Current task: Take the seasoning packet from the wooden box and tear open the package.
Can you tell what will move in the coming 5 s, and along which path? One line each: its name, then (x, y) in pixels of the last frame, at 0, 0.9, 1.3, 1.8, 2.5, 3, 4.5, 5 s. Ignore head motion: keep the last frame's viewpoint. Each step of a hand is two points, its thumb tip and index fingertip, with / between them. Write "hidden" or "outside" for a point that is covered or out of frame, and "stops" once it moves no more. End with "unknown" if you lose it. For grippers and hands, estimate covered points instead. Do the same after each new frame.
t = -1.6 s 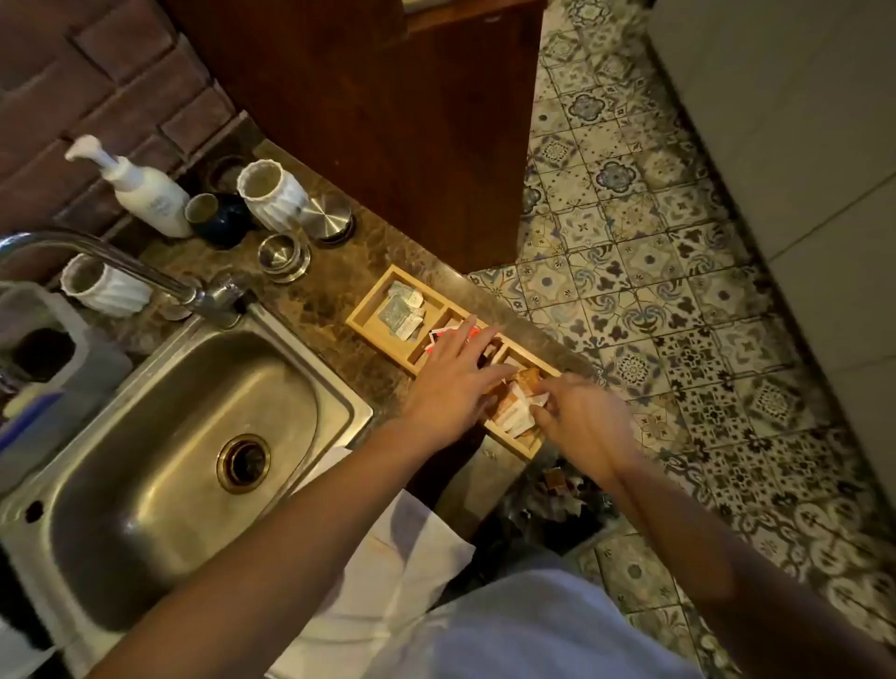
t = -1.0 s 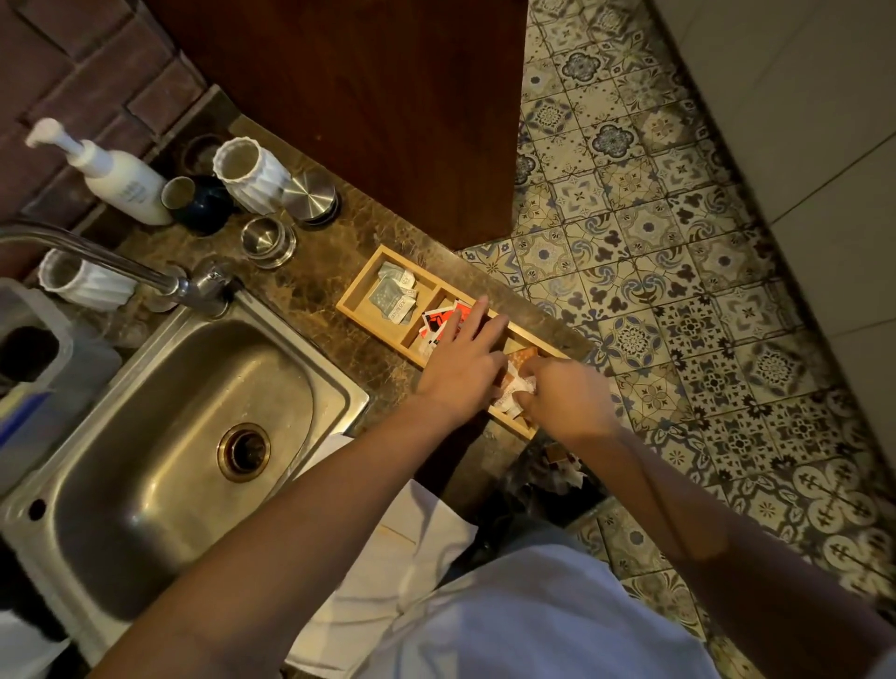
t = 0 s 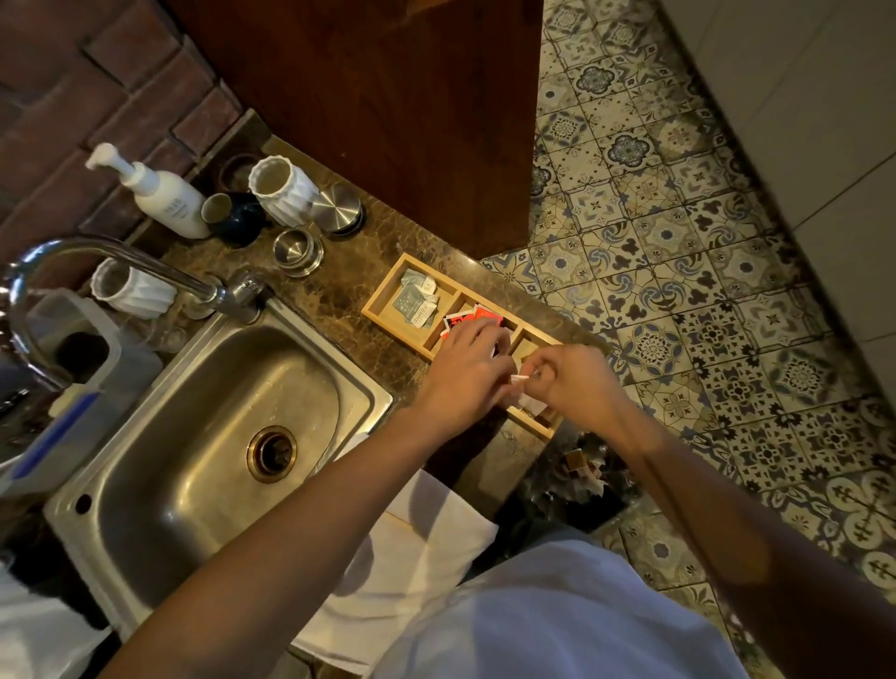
orange and white seasoning packet: (521, 382) (311, 493) (186, 611) outside outside outside outside outside
left hand: (513, 388)/(507, 374) (272, 479)/(305, 453) (145, 599)/(203, 584) outside/(123, 670) outside outside outside outside
right hand: (513, 384)/(523, 383) (324, 451)/(312, 457) (166, 570)/(153, 581) (112, 666)/outside outside outside outside outside

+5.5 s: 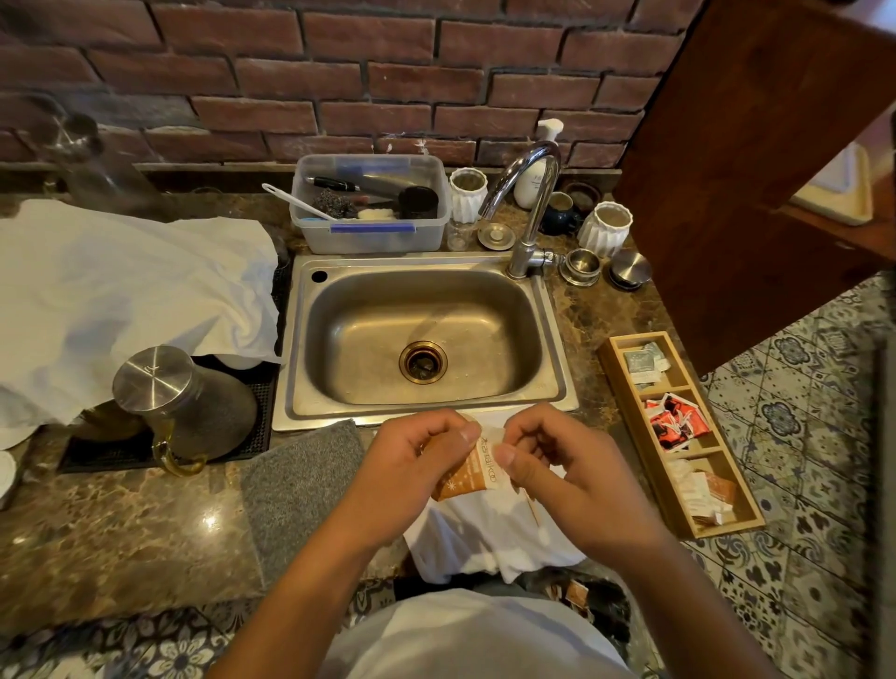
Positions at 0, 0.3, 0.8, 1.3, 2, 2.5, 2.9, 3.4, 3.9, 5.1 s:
orange and white seasoning packet: (469, 469) (475, 466) (467, 446) (465, 444) (454, 424) (454, 423) (459, 422) (448, 427) (450, 425) (449, 434)
left hand: (478, 424)/(478, 459) (483, 434)/(490, 458) (480, 415)/(490, 422) (481, 415)/(498, 427) (479, 428)/(485, 442) (480, 421)/(485, 436) (480, 423)/(483, 444) (478, 430)/(483, 458) (479, 429)/(487, 448) (474, 442)/(480, 470)
right hand: (495, 454)/(499, 451) (493, 448)/(502, 452) (495, 427)/(488, 425) (500, 420)/(497, 412) (497, 431)/(492, 427) (499, 424)/(491, 420) (502, 430)/(504, 416) (498, 447)/(496, 433) (492, 437)/(489, 437) (489, 454)/(484, 447)

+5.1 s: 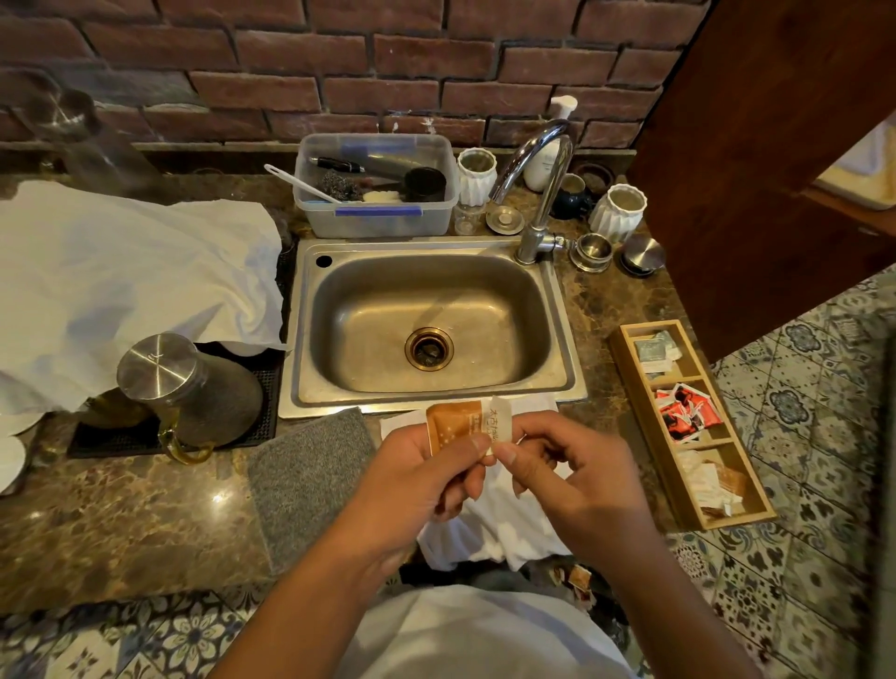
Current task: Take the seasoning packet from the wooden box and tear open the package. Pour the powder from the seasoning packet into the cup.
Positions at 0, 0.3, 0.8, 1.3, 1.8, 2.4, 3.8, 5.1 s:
orange and white seasoning packet: (459, 428) (479, 425) (512, 411) (498, 398) (589, 398) (616, 405) (543, 408) (483, 431)
small white packet strip: hidden (525, 418) (575, 409) (624, 374) (625, 421) (619, 454) hidden (622, 443)
left hand: (485, 437)/(491, 466) (509, 437)/(511, 463) (543, 427)/(546, 450) (525, 402)/(530, 435) (604, 388)/(596, 449) (625, 379)/(610, 448) (545, 399)/(539, 450) (477, 428)/(476, 463)
right hand: (500, 449)/(495, 442) (516, 446)/(514, 443) (558, 432)/(555, 433) (616, 396)/(601, 398) (626, 433)/(617, 438) (627, 464)/(614, 471) (575, 421)/(581, 415) (496, 432)/(504, 448)

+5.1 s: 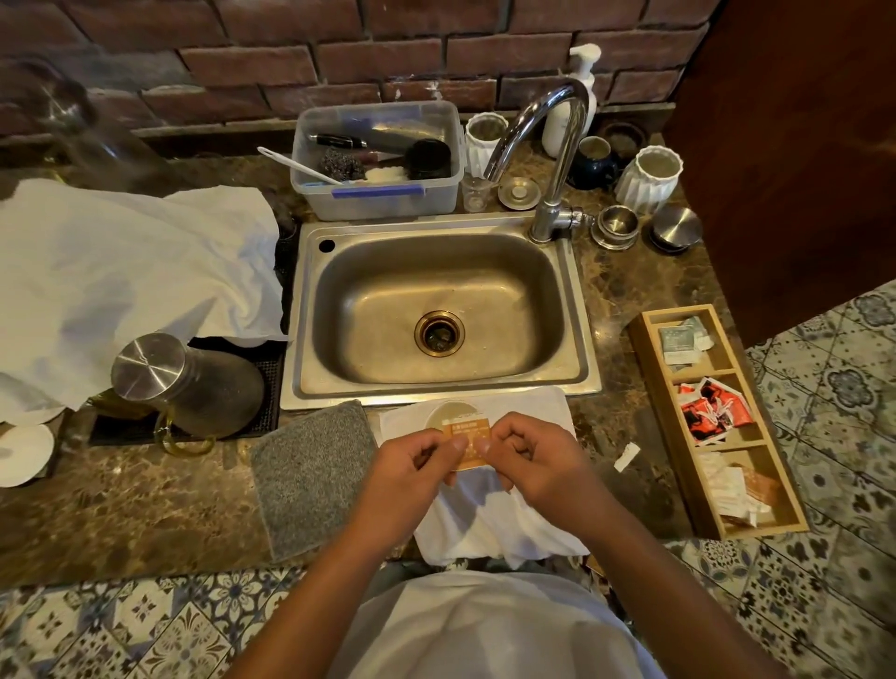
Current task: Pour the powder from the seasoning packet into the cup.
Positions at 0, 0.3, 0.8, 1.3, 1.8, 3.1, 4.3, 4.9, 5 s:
orange and white seasoning packet: (468, 441) (461, 454) (458, 458) (459, 461) (460, 463) (456, 459) (467, 472) (462, 476) (461, 477)
left hand: (461, 438)/(458, 476) (456, 448)/(450, 485) (454, 447)/(446, 491) (452, 453)/(445, 493) (449, 453)/(443, 494) (439, 446)/(450, 485) (449, 462)/(447, 499) stops
right hand: (481, 442)/(490, 459) (472, 450)/(483, 472) (470, 452)/(479, 475) (472, 453)/(481, 479) (474, 455)/(481, 486) (467, 453)/(478, 485) (479, 460)/(481, 482) (468, 459)/(478, 491) (471, 462)/(475, 488)

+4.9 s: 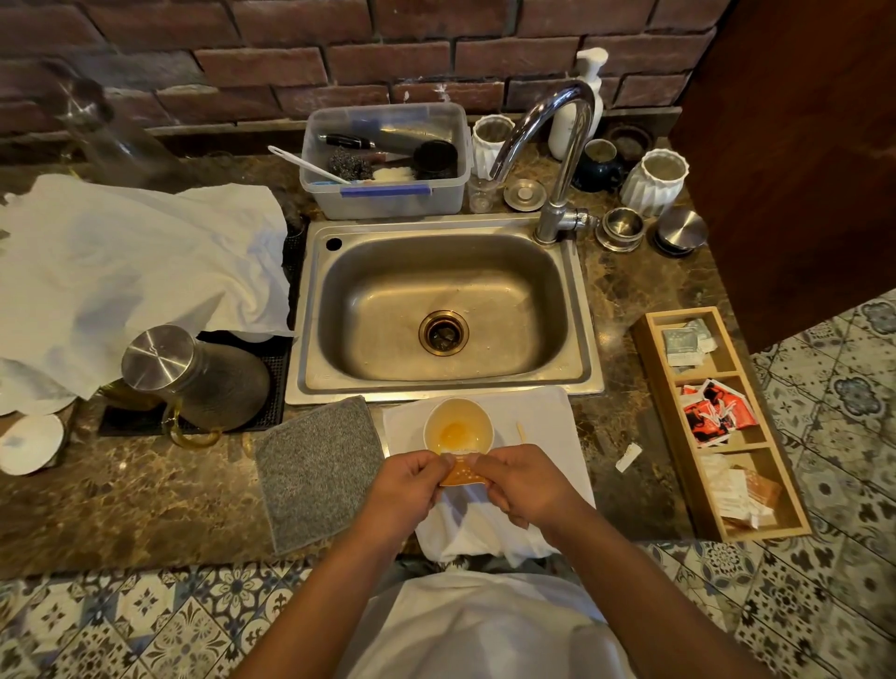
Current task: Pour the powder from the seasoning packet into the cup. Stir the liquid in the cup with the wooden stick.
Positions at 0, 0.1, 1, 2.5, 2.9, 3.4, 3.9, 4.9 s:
orange and white seasoning packet: (463, 470) (462, 472) (491, 453) (610, 469) (610, 469) (609, 469) (616, 458) (616, 458)
left hand: (448, 457)/(444, 490) (448, 458)/(446, 490) (479, 453)/(474, 485) (600, 461)/(590, 473) (600, 462)/(578, 472) (602, 462)/(569, 471) (560, 404)/(561, 440) (415, 432)/(425, 449)
right hand: (470, 454)/(479, 486) (472, 457)/(476, 483) (504, 437)/(506, 467) (623, 474)/(618, 491) (621, 469)/(623, 494) (617, 469)/(621, 493) (558, 457)/(574, 471) (532, 452)/(538, 464)

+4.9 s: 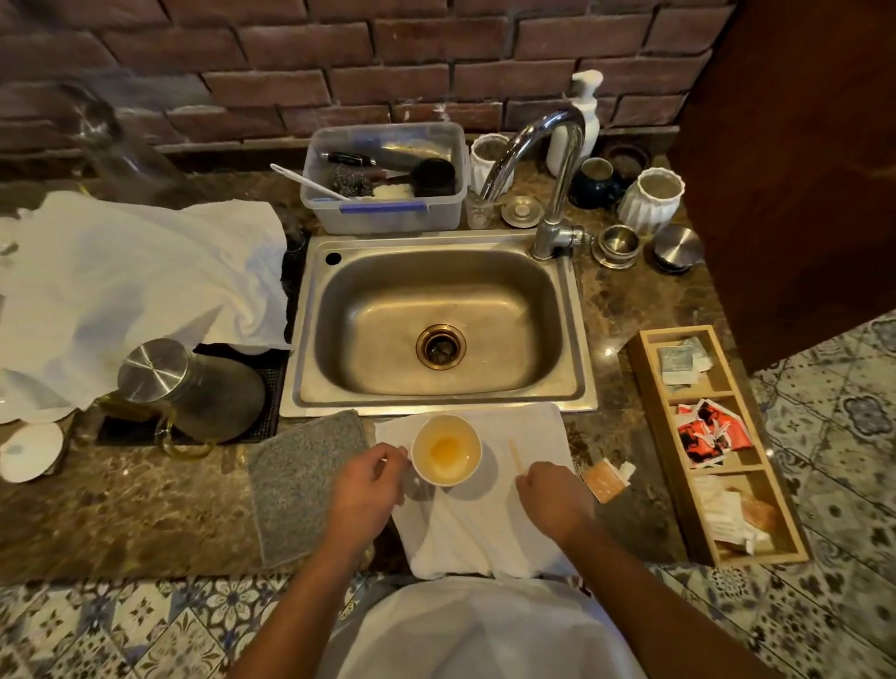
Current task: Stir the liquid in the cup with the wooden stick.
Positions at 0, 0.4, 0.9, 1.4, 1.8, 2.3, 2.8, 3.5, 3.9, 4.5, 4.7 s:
thin wooden stirring stick: (517, 458) (517, 458) (525, 461) (524, 438) (499, 406) (469, 440) (479, 442) (467, 466) (472, 460) (468, 473) (480, 440)
right hand: (523, 469)/(529, 481) (521, 468)/(534, 469) (527, 473)/(533, 479) (528, 423)/(527, 431) (521, 402)/(513, 405) (474, 425)/(477, 438) (486, 429)/(501, 447) (491, 471)/(477, 478) (484, 455)/(487, 461) (491, 472)/(480, 482) (490, 437)/(492, 447)

